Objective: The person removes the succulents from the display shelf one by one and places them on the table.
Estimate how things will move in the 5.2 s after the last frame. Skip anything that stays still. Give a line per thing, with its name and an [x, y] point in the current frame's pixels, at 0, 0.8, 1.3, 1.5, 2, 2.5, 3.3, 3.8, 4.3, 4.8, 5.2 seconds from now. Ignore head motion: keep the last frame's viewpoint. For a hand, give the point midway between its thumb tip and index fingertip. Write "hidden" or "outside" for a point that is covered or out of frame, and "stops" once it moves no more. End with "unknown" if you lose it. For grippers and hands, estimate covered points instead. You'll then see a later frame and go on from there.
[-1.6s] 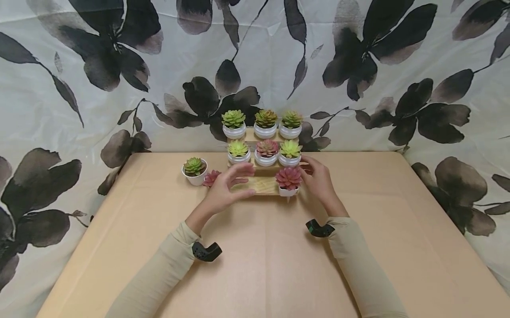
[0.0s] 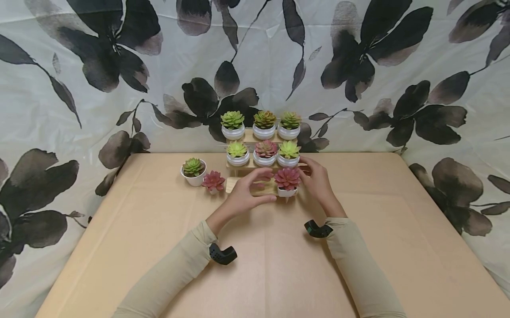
red succulent in white pot: [287, 181] [287, 181] [286, 181] [286, 181] [286, 181] [285, 182] [277, 183] [273, 183] [266, 185] [256, 186] [249, 185]
left hand: [273, 184] [279, 183] [281, 182] [281, 182] [283, 183] [282, 184] [274, 186] [269, 186] [262, 187] [254, 189] [246, 188]

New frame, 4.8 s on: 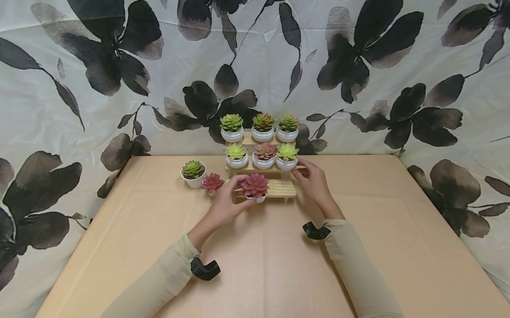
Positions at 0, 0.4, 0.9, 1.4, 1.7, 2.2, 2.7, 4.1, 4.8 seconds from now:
red succulent in white pot: [255, 187] [247, 187] [240, 187] [230, 187] [224, 188] [216, 190] [209, 189] [190, 193] [183, 193]
left hand: [252, 190] [245, 190] [236, 190] [225, 191] [220, 192] [212, 194] [205, 194] [185, 198] [179, 197]

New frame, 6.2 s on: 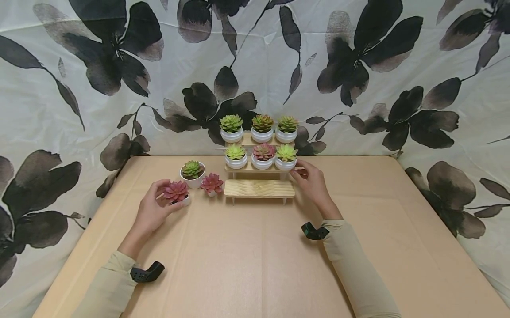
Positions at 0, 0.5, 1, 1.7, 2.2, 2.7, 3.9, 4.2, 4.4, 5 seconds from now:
left hand: [174, 192] [174, 188] [178, 182] [195, 177] [205, 173] [213, 168] [225, 160] [227, 158] [229, 158] [232, 156]

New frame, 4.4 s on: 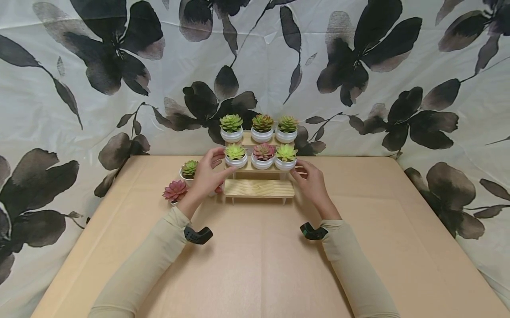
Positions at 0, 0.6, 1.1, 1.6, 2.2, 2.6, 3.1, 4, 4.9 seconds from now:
light green succulent in white pot: [235, 155] [235, 155] [235, 155] [234, 157] [234, 161] [234, 166] [234, 169] [229, 177] [223, 191]
left hand: [229, 157] [232, 156] [233, 155] [233, 156] [233, 158] [233, 163] [232, 169] [225, 176] [221, 190]

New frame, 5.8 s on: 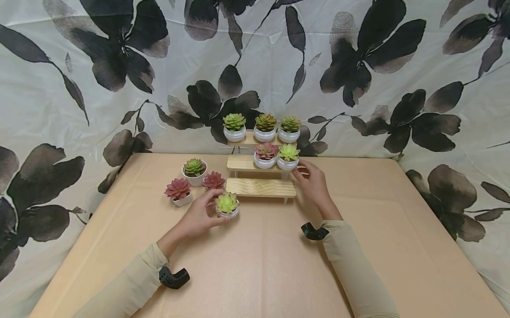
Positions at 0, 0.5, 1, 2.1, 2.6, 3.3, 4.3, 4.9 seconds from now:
light green succulent in white pot: [227, 205] [231, 210] [233, 211] [243, 211] [257, 211] [276, 212] [284, 212] [284, 212]
left hand: [225, 207] [229, 212] [231, 213] [233, 213] [248, 213] [267, 214] [276, 214] [274, 211]

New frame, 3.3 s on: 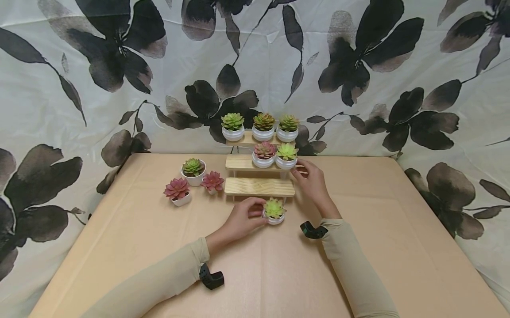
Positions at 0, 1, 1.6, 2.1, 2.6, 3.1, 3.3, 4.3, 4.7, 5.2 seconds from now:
left hand: [266, 213] [275, 213] [273, 211] [266, 195] [260, 177] [256, 164] [257, 160] [263, 155] [263, 155] [259, 160]

